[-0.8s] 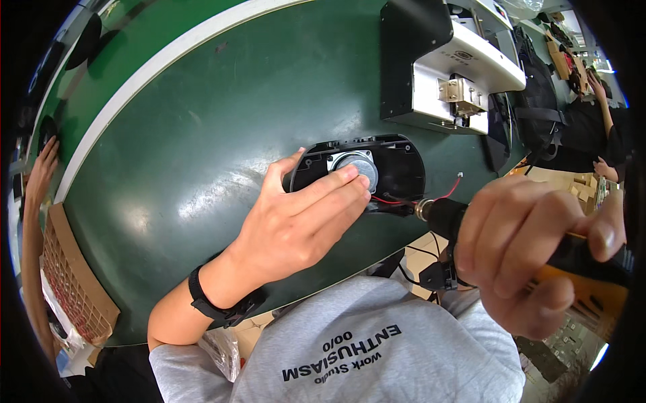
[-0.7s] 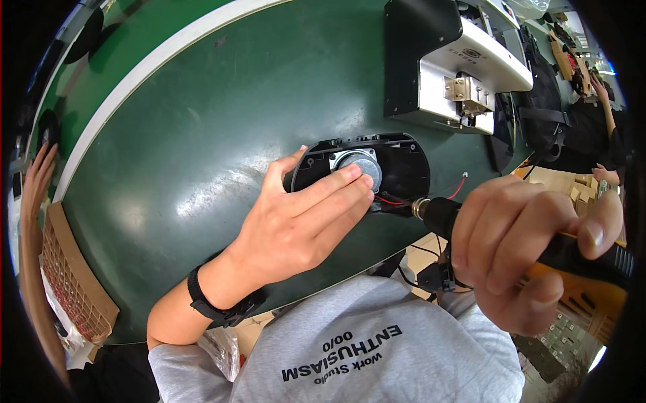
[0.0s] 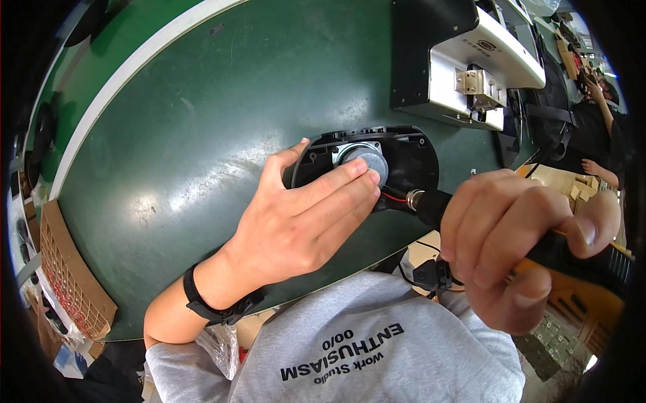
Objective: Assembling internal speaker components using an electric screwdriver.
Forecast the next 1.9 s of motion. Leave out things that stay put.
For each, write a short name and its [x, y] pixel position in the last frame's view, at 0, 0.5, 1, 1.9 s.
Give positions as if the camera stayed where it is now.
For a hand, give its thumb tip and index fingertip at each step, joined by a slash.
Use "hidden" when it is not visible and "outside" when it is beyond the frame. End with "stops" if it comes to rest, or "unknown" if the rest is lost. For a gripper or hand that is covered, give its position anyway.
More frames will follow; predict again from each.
yellow and black electric screwdriver: [527, 257] [520, 273] [511, 274] [551, 287]
right hand: [536, 324]/[588, 240] [508, 336]/[567, 246] [484, 338]/[543, 262] [478, 316]/[546, 246]

